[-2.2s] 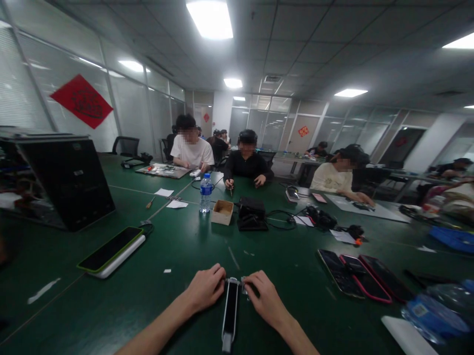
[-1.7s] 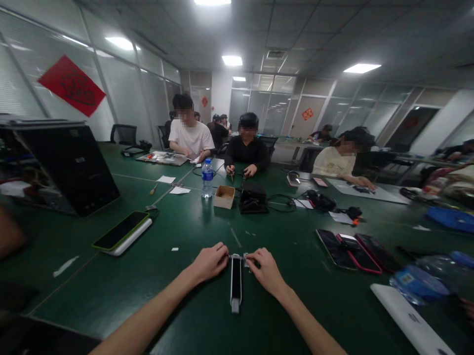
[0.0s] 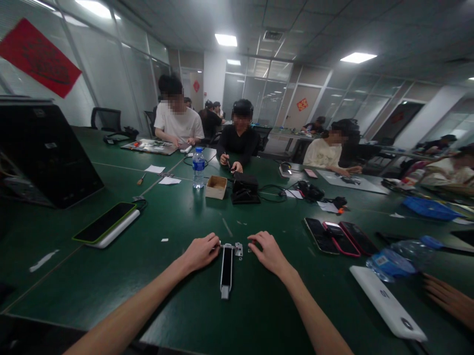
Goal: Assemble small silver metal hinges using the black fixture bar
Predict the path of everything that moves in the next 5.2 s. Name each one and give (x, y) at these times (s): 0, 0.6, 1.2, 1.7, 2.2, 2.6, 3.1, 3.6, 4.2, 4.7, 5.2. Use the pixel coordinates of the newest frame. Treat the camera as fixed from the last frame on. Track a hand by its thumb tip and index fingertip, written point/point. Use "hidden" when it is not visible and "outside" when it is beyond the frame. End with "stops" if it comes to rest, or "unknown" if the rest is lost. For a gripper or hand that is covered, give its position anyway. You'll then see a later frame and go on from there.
left hand: (218, 247)/(218, 248) (219, 246)/(220, 247) (220, 244)/(221, 241) (227, 253)/(229, 251) (218, 245)/(221, 245) (218, 246)/(220, 246) (219, 248)/(222, 246) stops
right hand: (249, 246)/(246, 241) (254, 248)/(250, 248) (249, 244)/(246, 246) (233, 252)/(230, 255) (242, 247)/(237, 245) (243, 248)/(240, 248) (241, 249)/(238, 249) (276, 224)/(282, 219) (291, 219)/(303, 215) stops

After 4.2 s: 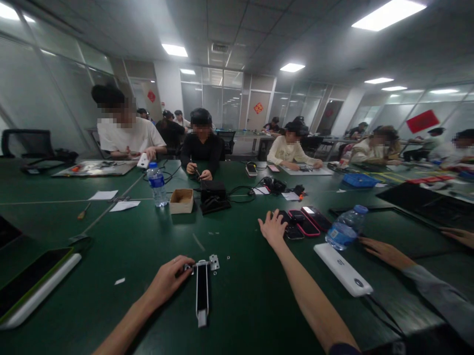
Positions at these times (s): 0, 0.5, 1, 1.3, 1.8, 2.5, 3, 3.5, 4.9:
right hand: (260, 217)/(270, 211) (259, 217)/(268, 211) (260, 219)/(270, 212) (253, 228)/(254, 221) (229, 261)/(228, 257) (216, 264)/(214, 263) (214, 267)/(211, 264) (213, 265)/(210, 268) (214, 270)/(212, 268)

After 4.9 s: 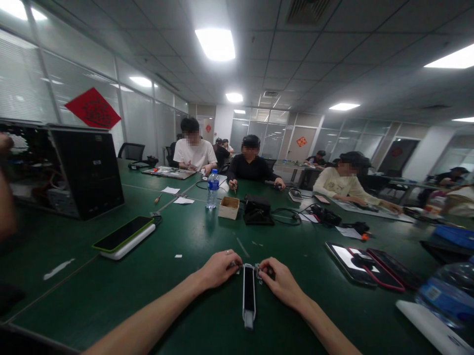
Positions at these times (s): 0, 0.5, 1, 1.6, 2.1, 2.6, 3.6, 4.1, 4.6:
left hand: (237, 268)/(242, 267) (236, 268)/(242, 266) (238, 268)/(242, 267) (238, 267)/(242, 266) (237, 268)/(240, 263) (238, 263)/(241, 255) (243, 266)/(242, 264) stops
right hand: (261, 273)/(259, 271) (262, 271)/(259, 272) (263, 268)/(259, 270) (266, 269)/(261, 269) (264, 281)/(264, 281) (263, 275)/(261, 274) (257, 272)/(253, 269) (262, 274)/(260, 271) (262, 272)/(259, 271)

